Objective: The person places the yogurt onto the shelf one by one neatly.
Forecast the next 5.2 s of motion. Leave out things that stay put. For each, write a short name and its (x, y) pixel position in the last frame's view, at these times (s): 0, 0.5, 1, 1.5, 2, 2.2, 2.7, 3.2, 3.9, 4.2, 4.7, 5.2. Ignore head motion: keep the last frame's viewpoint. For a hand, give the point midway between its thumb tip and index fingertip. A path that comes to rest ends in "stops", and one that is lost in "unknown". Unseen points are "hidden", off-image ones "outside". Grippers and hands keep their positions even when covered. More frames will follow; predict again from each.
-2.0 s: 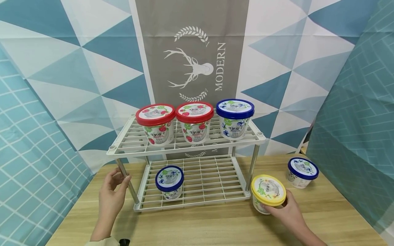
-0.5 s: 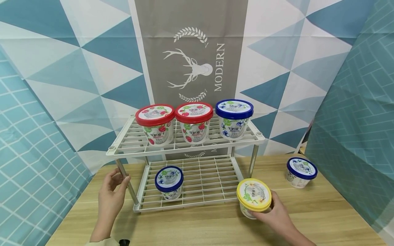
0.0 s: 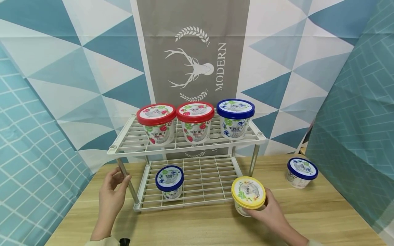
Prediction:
yogurt tub with yellow lid: (247, 197) (244, 195) (239, 193) (235, 190) (232, 188) (230, 188) (228, 187) (223, 185) (220, 182) (219, 181) (215, 179) (213, 179)
right hand: (248, 199) (243, 198) (239, 195) (235, 192) (231, 190) (230, 189) (227, 188) (222, 186) (219, 184) (218, 183) (214, 180) (212, 180)

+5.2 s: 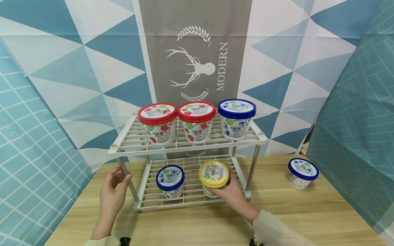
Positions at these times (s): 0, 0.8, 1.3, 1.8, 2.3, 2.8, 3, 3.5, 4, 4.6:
yogurt tub with yellow lid: (214, 179) (208, 179) (205, 179) (203, 180) (202, 180) stops
right hand: (213, 180) (207, 181) (204, 180) (201, 181) (199, 181) (198, 182) (197, 182) (197, 182) (204, 182) (216, 182)

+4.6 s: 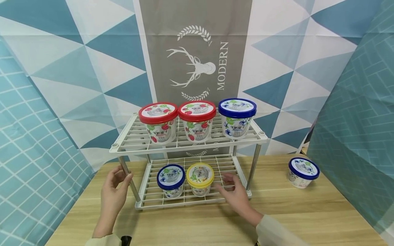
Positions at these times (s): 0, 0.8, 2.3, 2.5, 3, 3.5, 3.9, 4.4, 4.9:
right hand: (217, 181) (242, 187) (306, 185) (307, 182) (305, 181) (305, 178) stops

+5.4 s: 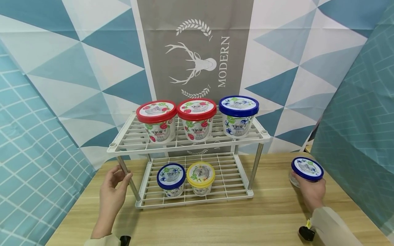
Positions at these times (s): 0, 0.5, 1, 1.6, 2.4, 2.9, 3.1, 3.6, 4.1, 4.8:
yogurt tub with blue lid: (306, 173) (305, 173) (299, 174) (295, 176) (291, 180) (288, 181) (286, 181) (285, 183) (284, 185) (281, 187)
right hand: (309, 175) (307, 175) (302, 176) (298, 178) (294, 182) (290, 184) (289, 184) (288, 187) (286, 188) (284, 190)

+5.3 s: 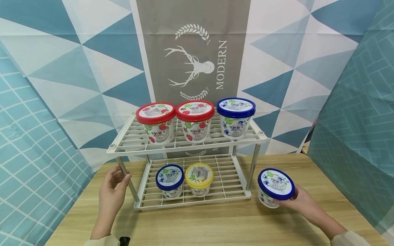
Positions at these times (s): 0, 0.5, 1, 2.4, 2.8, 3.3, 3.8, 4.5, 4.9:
yogurt tub with blue lid: (275, 188) (269, 189) (264, 190) (243, 191) (238, 190) (233, 189) (230, 187) (228, 185) (228, 184)
right hand: (278, 191) (271, 192) (265, 192) (243, 193) (238, 192) (233, 192) (229, 190) stops

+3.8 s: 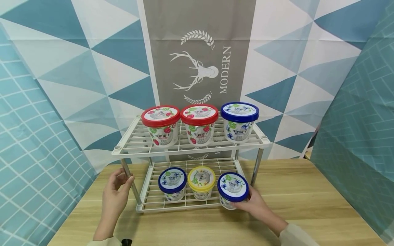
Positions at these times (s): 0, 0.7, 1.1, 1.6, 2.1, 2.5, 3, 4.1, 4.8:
yogurt tub with blue lid: (232, 191) (231, 189) (230, 188) (230, 188) (230, 188) (230, 187) (230, 186) stops

